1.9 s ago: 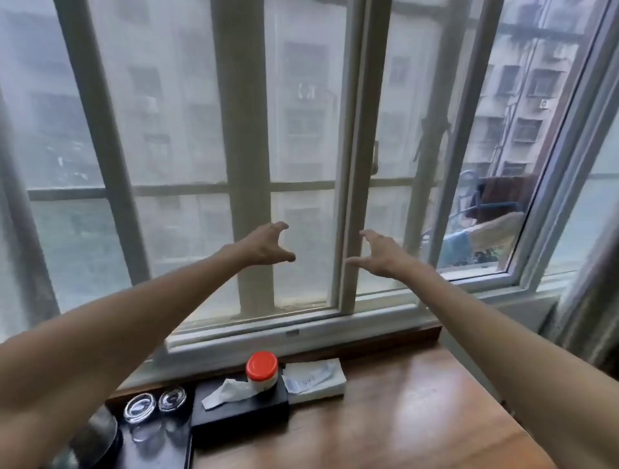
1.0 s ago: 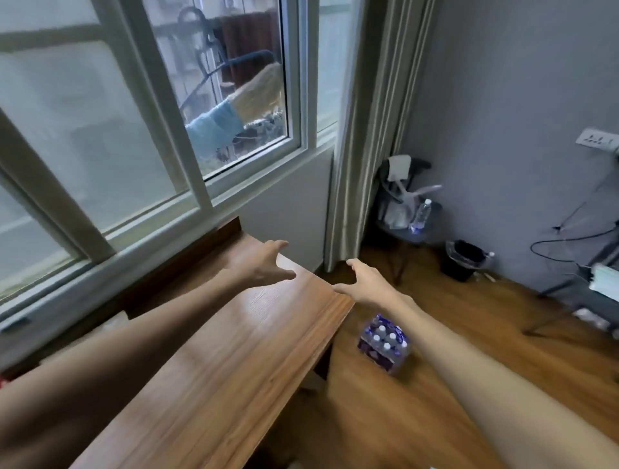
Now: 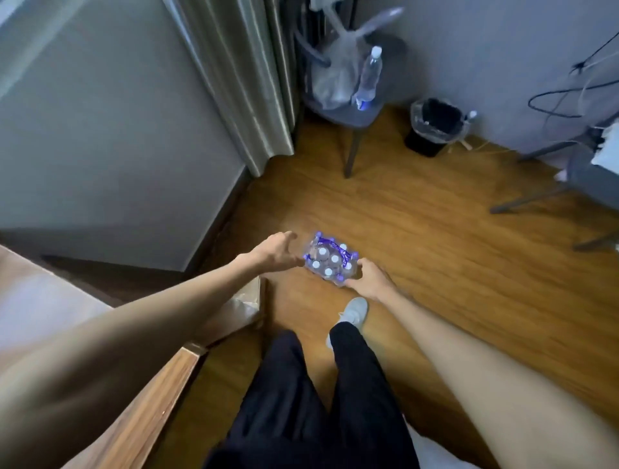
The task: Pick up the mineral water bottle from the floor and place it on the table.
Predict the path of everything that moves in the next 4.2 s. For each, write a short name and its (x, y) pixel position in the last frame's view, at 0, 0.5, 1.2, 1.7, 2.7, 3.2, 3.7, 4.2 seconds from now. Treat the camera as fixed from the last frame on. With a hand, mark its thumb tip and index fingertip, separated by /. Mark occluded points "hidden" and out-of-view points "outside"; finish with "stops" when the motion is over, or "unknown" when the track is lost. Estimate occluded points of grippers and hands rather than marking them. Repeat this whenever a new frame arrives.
clear water bottle with white cap and blue label: (322, 253) (322, 253) hidden hidden (307, 311) outside outside outside
clear water bottle with white cap and blue label: (335, 260) (335, 260) (333, 261) (336, 259) (337, 302) outside outside outside
left hand: (305, 260)/(290, 233) (319, 257)/(313, 247) (325, 255)/(321, 244) (325, 250)/(323, 242) (314, 305)/(281, 302) unknown
right hand: (345, 282)/(354, 267) (336, 271)/(343, 267) (331, 260)/(338, 251) (335, 257)/(342, 250) (324, 316)/(329, 296) unknown

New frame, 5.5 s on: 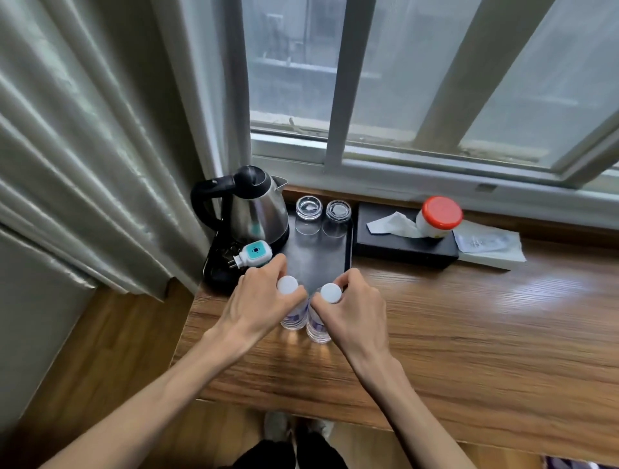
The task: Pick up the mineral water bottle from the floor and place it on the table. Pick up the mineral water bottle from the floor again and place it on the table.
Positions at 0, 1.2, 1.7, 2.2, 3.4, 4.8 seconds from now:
left hand: (302, 288)/(278, 283) (423, 273)/(417, 235) outside outside outside outside
right hand: (317, 293)/(335, 290) (461, 293)/(478, 272) outside outside outside outside

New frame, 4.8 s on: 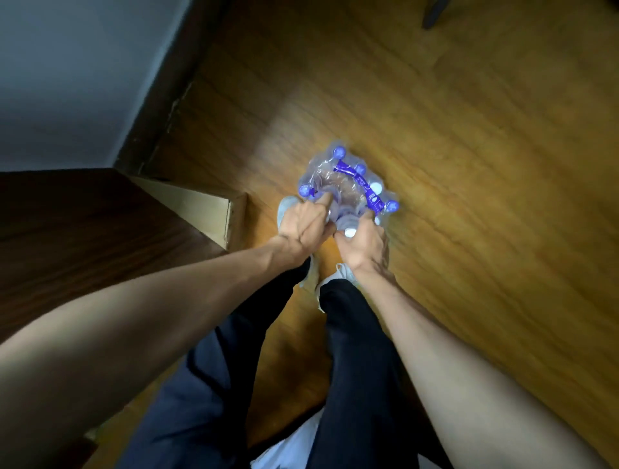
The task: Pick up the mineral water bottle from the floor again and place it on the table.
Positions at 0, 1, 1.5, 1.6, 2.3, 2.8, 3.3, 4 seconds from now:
clear water bottle with white cap and blue label: (327, 205) hidden hidden hidden hidden hidden outside outside
clear water bottle with white cap and blue label: (348, 227) hidden hidden hidden hidden hidden outside outside

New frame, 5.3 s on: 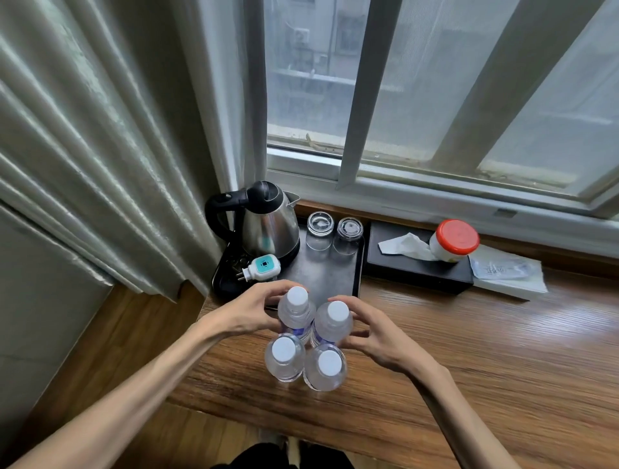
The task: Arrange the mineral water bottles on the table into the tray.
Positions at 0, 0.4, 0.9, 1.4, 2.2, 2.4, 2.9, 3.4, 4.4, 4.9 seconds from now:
clear water bottle with white cap and blue label: (296, 313) (304, 297) (316, 233) (317, 238) (314, 240) (313, 241) stops
clear water bottle with white cap and blue label: (332, 324) (341, 307) (349, 243) (346, 246) (344, 247) stops
clear water bottle with white cap and blue label: (284, 357) (284, 357) (284, 357) (284, 357) (284, 357) (284, 357) (284, 357) (284, 356) (308, 276) (306, 277)
clear water bottle with white cap and blue label: (325, 367) (325, 367) (325, 367) (325, 367) (325, 367) (325, 367) (325, 367) (324, 366) (342, 285) (339, 283)
left hand: (288, 332)/(304, 293) (299, 317)/(310, 274) (324, 252)/(315, 214) (324, 256)/(313, 224) (321, 254)/(311, 223) (322, 249)/(316, 220) (261, 350)/(280, 314) (297, 382)/(291, 337) (325, 298)/(309, 268) (321, 297)/(304, 269)
right hand: (337, 344)/(329, 303) (342, 326)/(343, 282) (339, 255)/(356, 223) (336, 259)/(355, 234) (334, 255)/(355, 224) (336, 251)/(351, 225) (376, 369)/(357, 322) (308, 390)/(325, 347) (322, 297)/(342, 274) (325, 299)/(348, 273)

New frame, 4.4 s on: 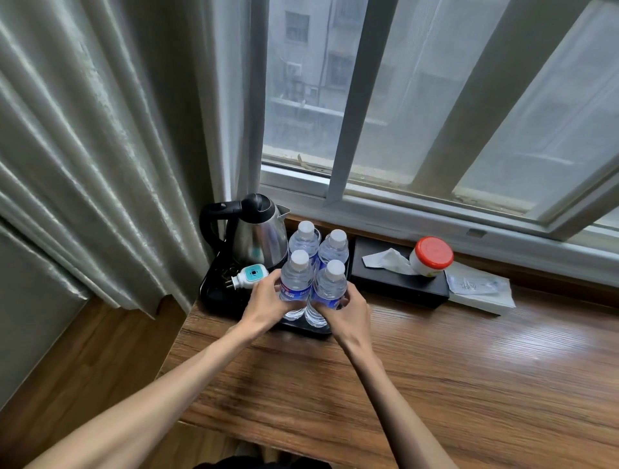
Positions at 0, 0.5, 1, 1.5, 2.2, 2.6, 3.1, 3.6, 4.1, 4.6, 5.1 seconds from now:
left hand: (311, 304)/(298, 276) (307, 304)/(292, 277) (305, 306)/(293, 277) (309, 305)/(293, 279) (307, 305)/(294, 280) (309, 304)/(294, 277) (302, 312)/(292, 286) (304, 313)/(293, 285) (269, 250)/(277, 225) (310, 246)/(311, 232) (312, 253)/(310, 244)
right hand: (309, 302)/(329, 283) (312, 306)/(334, 283) (316, 308)/(334, 285) (314, 308)/(335, 293) (313, 312)/(336, 295) (315, 313)/(332, 295) (313, 320)/(329, 303) (313, 319)/(330, 300) (355, 267)/(365, 242) (325, 257)/(330, 239) (328, 264)/(329, 246)

